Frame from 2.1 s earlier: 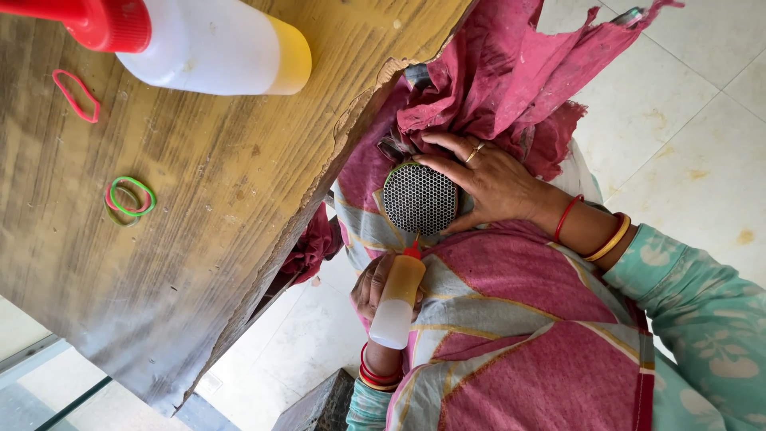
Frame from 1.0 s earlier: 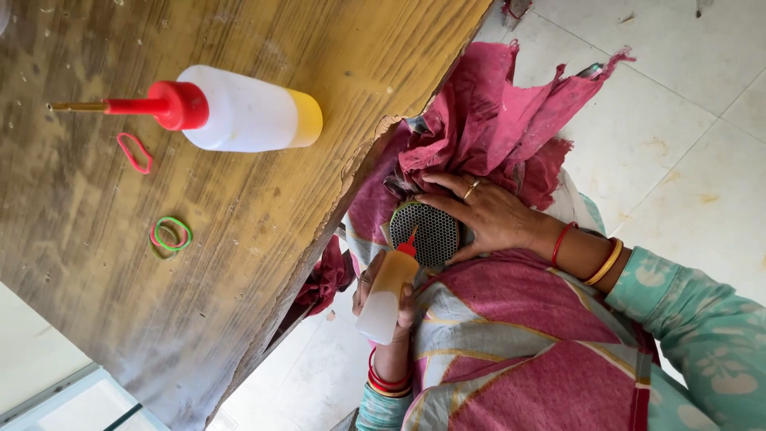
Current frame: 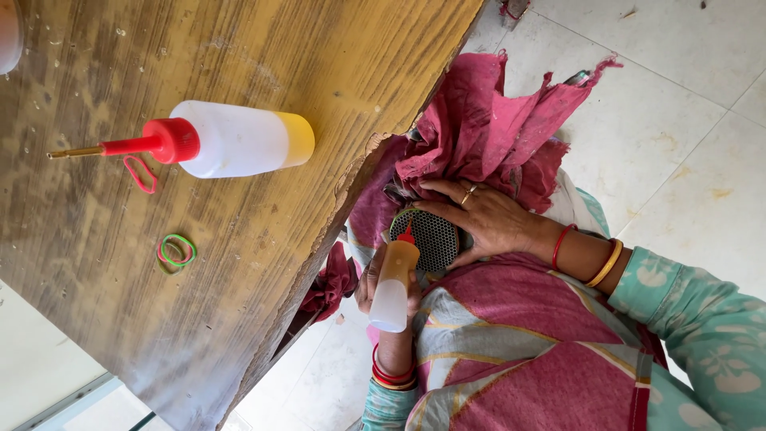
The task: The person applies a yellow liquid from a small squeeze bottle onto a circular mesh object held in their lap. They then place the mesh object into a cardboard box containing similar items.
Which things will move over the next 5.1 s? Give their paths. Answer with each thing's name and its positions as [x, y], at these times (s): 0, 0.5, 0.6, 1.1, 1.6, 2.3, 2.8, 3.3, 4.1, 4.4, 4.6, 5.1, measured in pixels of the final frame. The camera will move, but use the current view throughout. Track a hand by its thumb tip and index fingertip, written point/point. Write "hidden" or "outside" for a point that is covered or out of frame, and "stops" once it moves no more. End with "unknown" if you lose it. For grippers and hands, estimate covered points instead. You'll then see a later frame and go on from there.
small squeeze bottle of yellow liquid: [394, 285] [395, 289] [394, 291] [395, 295] [395, 298] stops
red nozzle cap: [407, 237] [407, 240] [406, 244] [407, 247] [408, 250] stops
left hand: [408, 266]/[382, 247] [410, 269]/[385, 250] [409, 273]/[382, 252] [411, 276]/[386, 256] [408, 279]/[383, 259] [411, 277]/[388, 260] [411, 281]/[392, 264] [412, 284]/[394, 268] [412, 278]/[387, 261] [409, 290]/[385, 269] [413, 284]/[395, 267] [411, 284]/[387, 265]

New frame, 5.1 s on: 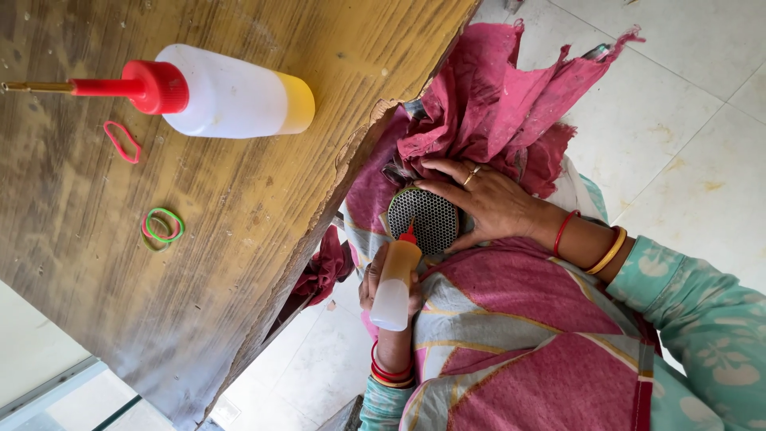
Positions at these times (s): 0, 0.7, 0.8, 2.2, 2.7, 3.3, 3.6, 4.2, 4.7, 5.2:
small squeeze bottle of yellow liquid: [395, 285] [394, 282] [394, 282] [360, 266] [381, 280] [387, 284] stops
left hand: [411, 267]/[387, 247] [407, 261]/[383, 244] [407, 261]/[384, 243] [368, 261]/[372, 249] [396, 267]/[389, 262] [403, 268]/[381, 244] [406, 263]/[387, 245] [408, 265]/[389, 249] [409, 268]/[391, 252] [406, 269]/[384, 248]

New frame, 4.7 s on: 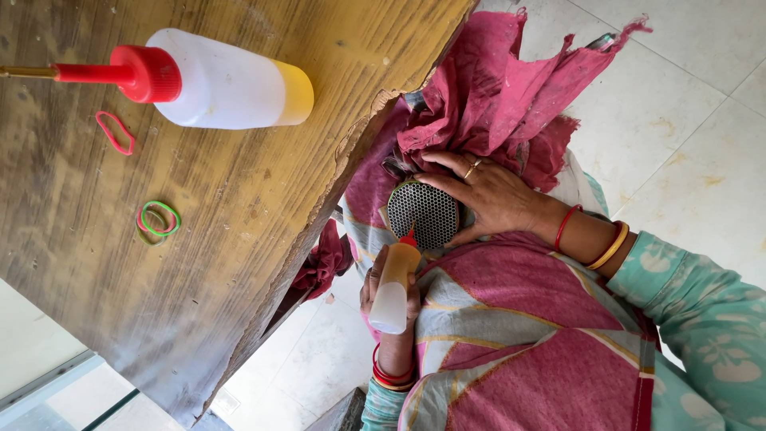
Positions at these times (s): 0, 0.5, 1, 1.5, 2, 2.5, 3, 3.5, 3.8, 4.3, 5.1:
small squeeze bottle of yellow liquid: [394, 287] [389, 288] [391, 284] [361, 272] [357, 245] [331, 217] [328, 165] [295, 157] [287, 151] [261, 160] [205, 159]
red nozzle cap: [408, 241] [406, 241] [408, 238] [394, 235] [392, 235] [388, 191] [314, 187] [232, 148] [207, 164] [165, 173] [38, 199]
round metal mesh disc: [424, 214] [423, 216] [425, 219] [421, 226] [391, 252] stops
left hand: [409, 269]/[390, 253] [406, 270]/[383, 249] [406, 268]/[385, 248] [372, 265]/[375, 252] [344, 246]/[382, 234] [348, 253]/[400, 220] [370, 171]/[266, 140] [333, 171]/[314, 137] [325, 164]/[311, 136] [302, 166]/[273, 121] [240, 155]/[222, 123]
right hand: [449, 249]/[421, 176] [449, 250]/[422, 177] [449, 247]/[422, 177] [452, 248]/[423, 174] [434, 253]/[416, 201] [384, 233]/[372, 189] [321, 227]/[313, 163] [260, 185]/[191, 132] [245, 208]/[30, 70] [183, 216]/outside [63, 218]/outside

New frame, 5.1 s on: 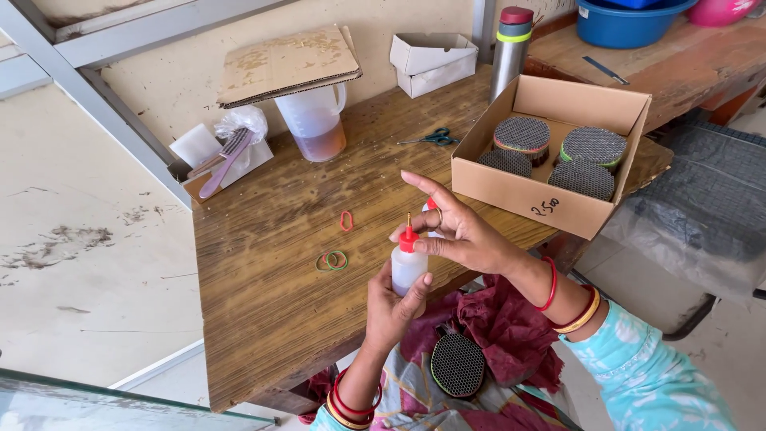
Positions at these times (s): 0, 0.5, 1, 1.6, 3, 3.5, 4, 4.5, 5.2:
small squeeze bottle of yellow liquid: [409, 271] [382, 242] [371, 243] [377, 284] stops
red nozzle cap: [408, 239] [419, 203] [429, 192] [538, 315] [484, 374] [520, 359] [516, 353] hidden hidden
dark green scissors: [434, 138] [434, 138] [434, 138] [434, 138] [411, 184] [462, 252] [525, 336] [492, 323] [488, 330]
torn maroon rag: [503, 326] [503, 326] [503, 326] [503, 326] [503, 326] [503, 326] [503, 326] [567, 328] [572, 323]
left hand: [429, 276]/[421, 266] [408, 248]/[386, 235] [399, 251]/[370, 229] [361, 189]/[360, 172] [377, 207]/[383, 201] [234, 315]/[240, 309] [486, 336]/[496, 322] [492, 353]/[493, 347] [491, 359]/[492, 355]
right hand: [413, 246]/[409, 172] [438, 194]/[416, 169] [451, 186]/[424, 162] [561, 313]/[521, 282] [498, 372]/[477, 353] [530, 365]/[525, 343] [522, 362]/[523, 345] [520, 362]/[509, 351] [501, 370]/[502, 360]

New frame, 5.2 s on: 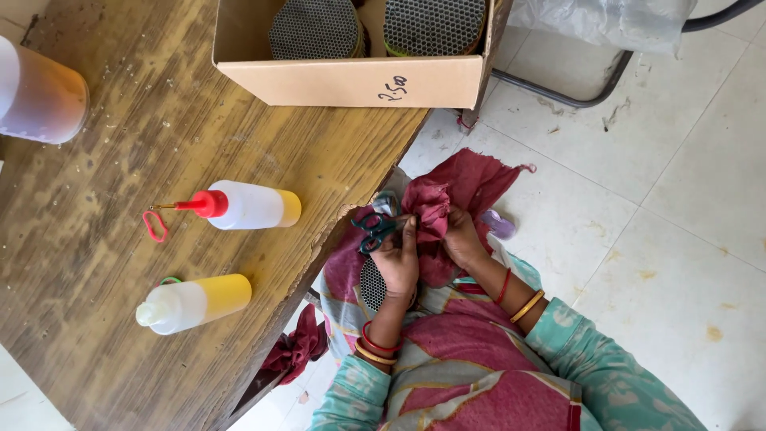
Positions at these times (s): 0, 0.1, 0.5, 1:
red nozzle cap: hidden hidden [479, 180] [447, 227]
dark green scissors: [378, 230] [375, 226] [377, 252] [401, 283]
torn maroon rag: [449, 201] [450, 196] [467, 220] [467, 220]
left hand: [411, 223]/[410, 218] [410, 223]/[410, 219] [397, 248]/[398, 242] [435, 254]/[433, 247]
right hand: [429, 218]/[426, 207] [430, 218]/[427, 208] [494, 178]/[472, 173] [467, 222]/[442, 224]

